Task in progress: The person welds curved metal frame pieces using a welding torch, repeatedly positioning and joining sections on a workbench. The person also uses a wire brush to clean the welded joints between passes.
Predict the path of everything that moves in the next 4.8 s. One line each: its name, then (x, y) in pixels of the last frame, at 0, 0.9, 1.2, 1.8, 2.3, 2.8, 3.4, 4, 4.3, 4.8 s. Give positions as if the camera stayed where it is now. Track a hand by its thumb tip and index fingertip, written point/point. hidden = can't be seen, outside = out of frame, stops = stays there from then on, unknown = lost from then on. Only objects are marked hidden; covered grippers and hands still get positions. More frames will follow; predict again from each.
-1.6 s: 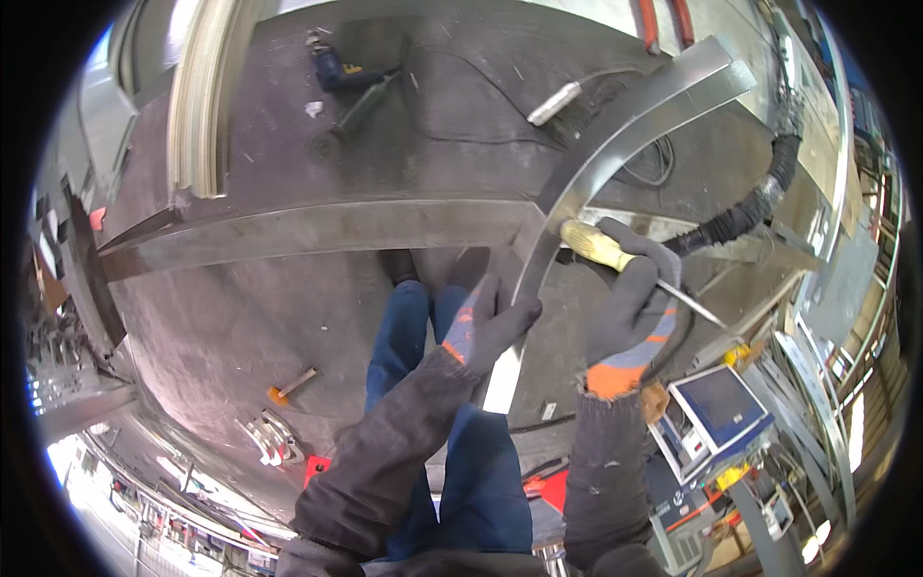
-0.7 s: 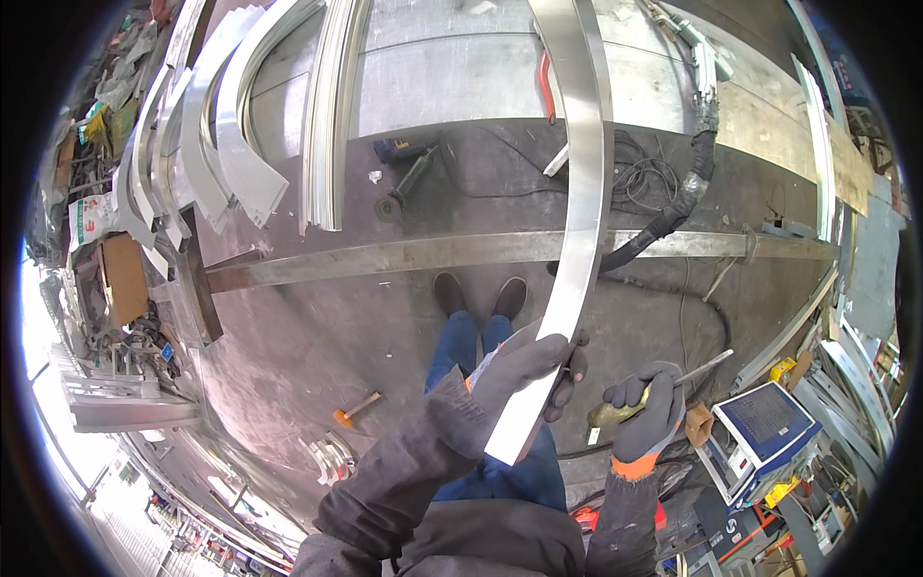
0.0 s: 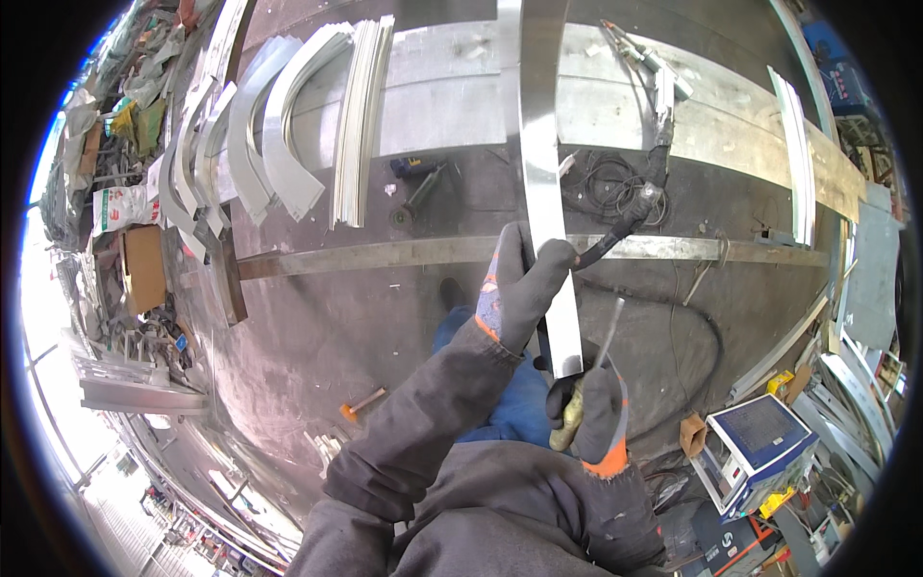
curved square metal tube: (537, 144) (468, 159) (467, 156) (494, 173) (496, 154) (499, 163) (512, 185) (520, 197) (513, 192) (518, 199)
yellow-handled screwdriver: (581, 395) (649, 96) (590, 58) (717, 119) (702, 104) (681, 84) stops
silver welding torch with hose: (662, 79) (662, 79) (662, 79) (662, 79) (668, 81) (571, 33) (497, 45) (468, 31) stops
left hand: (564, 250)/(553, 252) (395, 178)/(428, 206) (439, 191)/(444, 209) (495, 193)/(516, 221) (489, 177)/(519, 197) (500, 186)/(535, 211) (516, 213)/(531, 237) (534, 243)/(538, 235) (525, 223)/(536, 231) (529, 243)/(535, 240)
right hand: (585, 366)/(560, 354) (625, 133)/(628, 123) (587, 92)/(585, 77) (724, 120)/(735, 112) (671, 129)/(682, 135) (631, 121)/(621, 138) (570, 127)/(552, 169) (545, 103)/(535, 155) (540, 109)/(537, 157) (540, 113)/(532, 162)

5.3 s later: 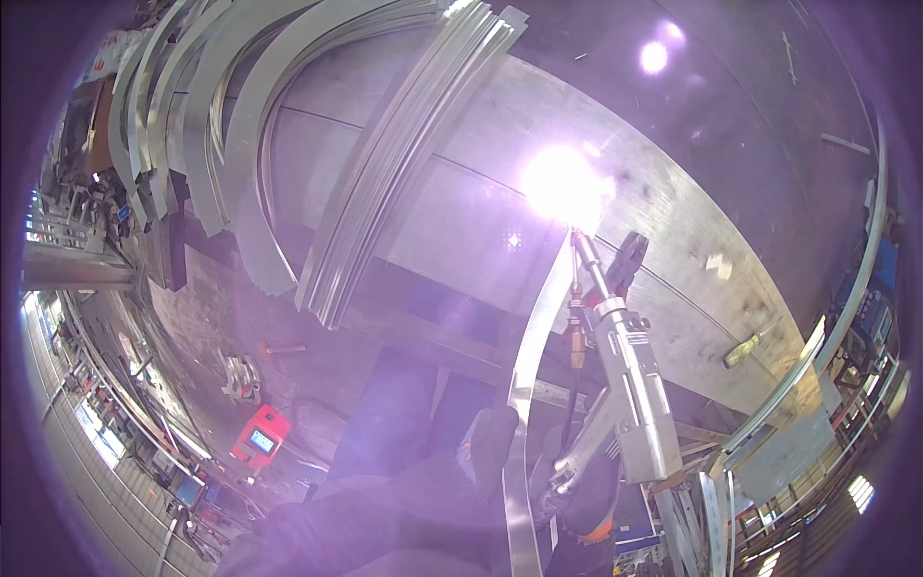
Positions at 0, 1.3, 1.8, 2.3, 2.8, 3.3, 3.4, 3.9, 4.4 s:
curved square metal tube: (522, 372) (538, 339) (539, 340) (548, 298) (559, 272) (560, 271) (559, 271) (557, 273) (530, 308)
silver welding torch with hose: (632, 381) (638, 376) (634, 379) (660, 409) (648, 377) (640, 376) (640, 376) (636, 380) (649, 409)
left hand: (499, 424)/(514, 422) (499, 380)/(511, 375) (513, 377)/(523, 385) (526, 351)/(533, 359) (534, 308)/(536, 321) (535, 307)/(541, 316) (540, 308)/(541, 319) (538, 307)/(535, 325) (520, 380)/(510, 386)
right hand: (592, 461)/(563, 447) (605, 451)/(568, 442) (581, 458)/(558, 450) (629, 468)/(573, 452) (632, 450)/(561, 444) (596, 456)/(567, 446) (594, 452)/(567, 444) (581, 462)/(565, 449) (626, 478)/(588, 427)

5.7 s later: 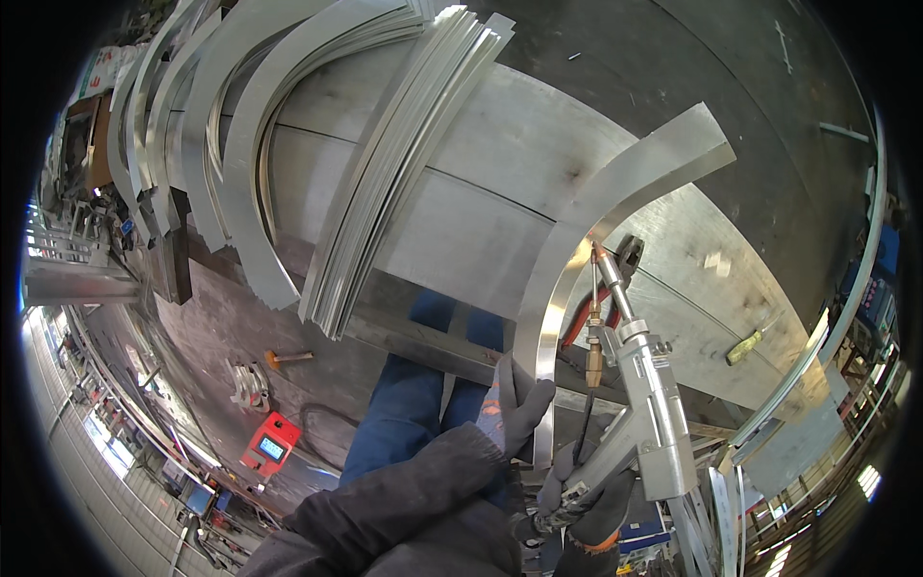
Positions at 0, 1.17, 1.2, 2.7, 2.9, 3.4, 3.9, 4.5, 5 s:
curved square metal tube: (565, 252) (563, 254) (564, 254) (563, 257) (561, 254) (579, 237) (581, 194) (590, 145) (599, 137)
silver welding torch with hose: (653, 404) (628, 413) (629, 413) (631, 412) (628, 415) (645, 434) (617, 417) (654, 383) (644, 373)
left hand: (550, 386)/(529, 378) (554, 385)/(534, 365) (554, 385)/(534, 364) (552, 387)/(531, 375) (552, 385)/(531, 371) (553, 376)/(535, 352) (549, 386)/(541, 390) (559, 337)/(546, 340) (558, 337)/(547, 338)
right hand: (631, 473)/(564, 465) (617, 478)/(551, 479) (620, 477)/(552, 480) (617, 476)/(550, 467) (618, 481)/(555, 468) (618, 490)/(599, 443) (605, 481)/(545, 479) (628, 460)/(558, 452) (615, 450)/(556, 436)

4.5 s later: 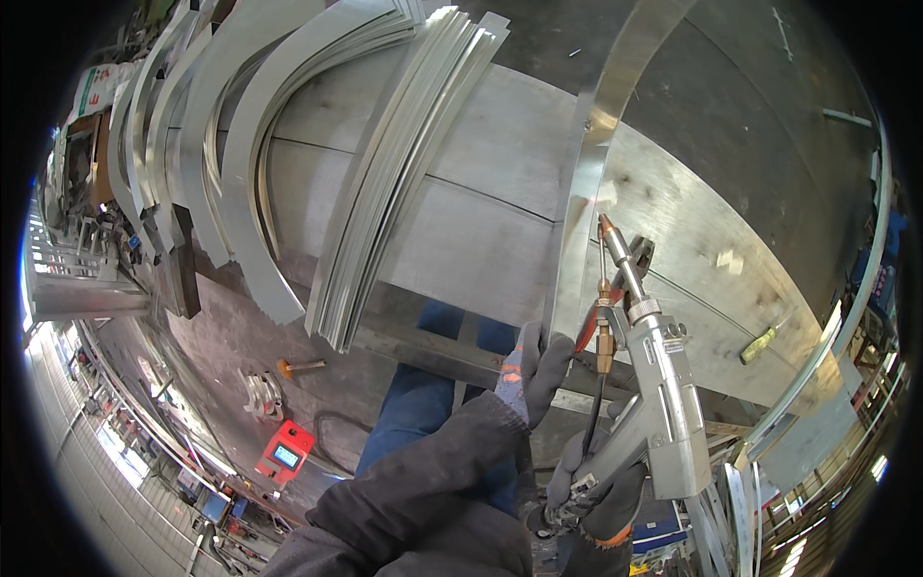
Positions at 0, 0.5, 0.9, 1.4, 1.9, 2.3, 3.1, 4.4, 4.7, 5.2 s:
curved square metal tube: (594, 144) (603, 135) (607, 132) (604, 133) (602, 131) (572, 127) (574, 217) hidden hidden hidden
yellow-handled screwdriver: (763, 340) (763, 340) (763, 340) (763, 340) (763, 340) (763, 340) (740, 312) (625, 567) outside outside
silver welding torch with hose: (666, 392) (657, 379) (653, 374) (650, 377) (754, 348) (746, 288) (728, 280) stops
left hand: (569, 344)/(556, 347) (568, 344)/(558, 345) (569, 345)/(556, 344) (568, 343)/(554, 344) (555, 335)/(549, 338) (545, 328)/(558, 341) (513, 442)/(527, 425) outside/(594, 561) unknown
right hand: (639, 471)/(569, 462) (628, 458)/(569, 444) (644, 457)/(570, 451) (633, 451)/(567, 458) (739, 411)/(707, 363) (741, 334)/(709, 307) (738, 317)/(732, 314) (605, 567)/(605, 546) outside outside

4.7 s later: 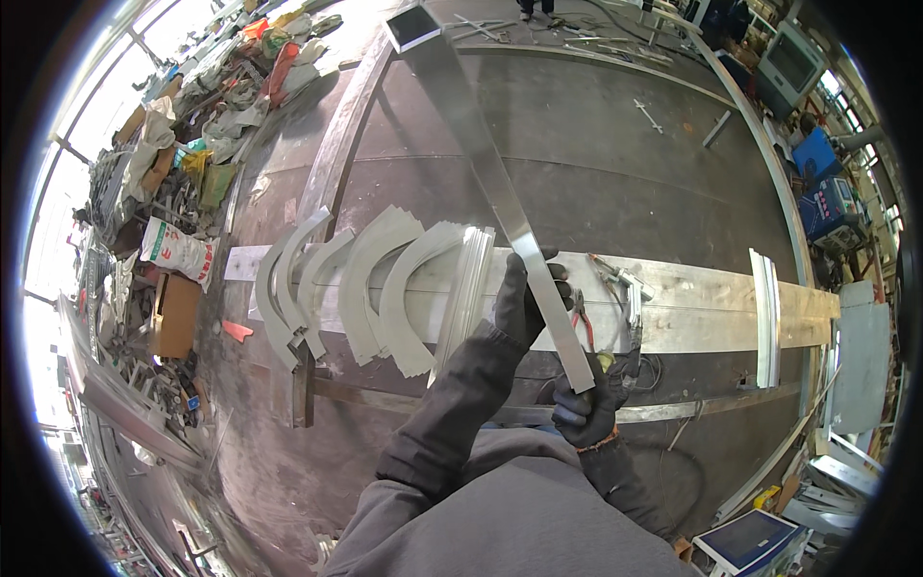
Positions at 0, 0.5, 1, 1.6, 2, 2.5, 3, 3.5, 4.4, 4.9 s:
curved square metal tube: (498, 195) (511, 219) (503, 291) (503, 301) (507, 296) (493, 300) (499, 304) (492, 309) (468, 300) (507, 325)
yellow-handled screwdriver: (604, 364) (595, 393) (530, 388) (536, 369) (551, 367) (547, 371) (546, 365) (543, 365) (566, 360) (587, 314)
left hand: (508, 255)/(554, 250) (494, 270)/(528, 278) (458, 350)/(459, 353) (477, 318)/(476, 296) (491, 341)/(482, 343) (476, 352)/(500, 370) (468, 347)/(500, 369) (462, 357)/(499, 375) (503, 382)/(505, 373) (467, 371)/(470, 341)
right hand: (597, 359)/(572, 349) (580, 414)/(583, 402) (514, 396)/(516, 394) (528, 387)/(532, 376) (536, 386)/(542, 378) (536, 393)/(540, 378) (547, 388)/(540, 368) (549, 387)/(535, 365) (552, 381)/(555, 366) (586, 339)/(580, 324)

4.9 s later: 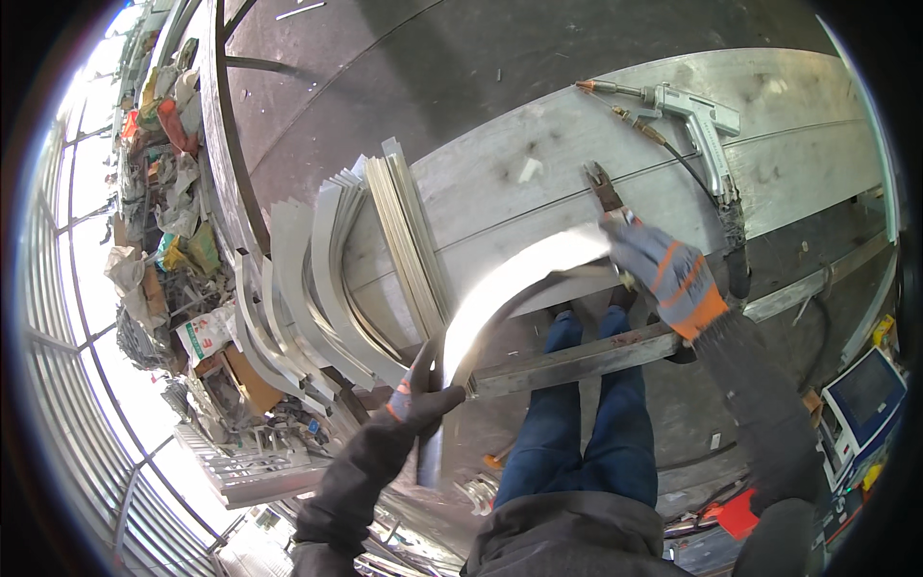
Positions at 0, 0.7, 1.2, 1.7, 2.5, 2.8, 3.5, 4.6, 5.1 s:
curved square metal tube: (483, 303) (487, 323) (504, 360) (510, 360) (494, 368) (493, 368) (502, 373) (497, 372) (481, 378)
yellow-handled screwdriver: (623, 231) (589, 324) (571, 327) (577, 294) (573, 281) (570, 291) (590, 343) (583, 244) (595, 271)
left hand: (460, 395)/(453, 333) (493, 407)/(460, 367) (516, 427)/(486, 389) (531, 420)/(494, 385) (477, 417)/(498, 380) (483, 417)/(490, 377) (497, 419)/(499, 378) (499, 425)/(486, 385) (464, 420)/(485, 381)
right hand: (639, 269)/(616, 249) (582, 333)/(591, 304) (573, 344)/(568, 313) (611, 343)/(577, 289) (577, 290)/(562, 262) (575, 305)/(568, 282) (597, 316)/(567, 324) (607, 255)/(589, 238) (590, 272)/(585, 253)

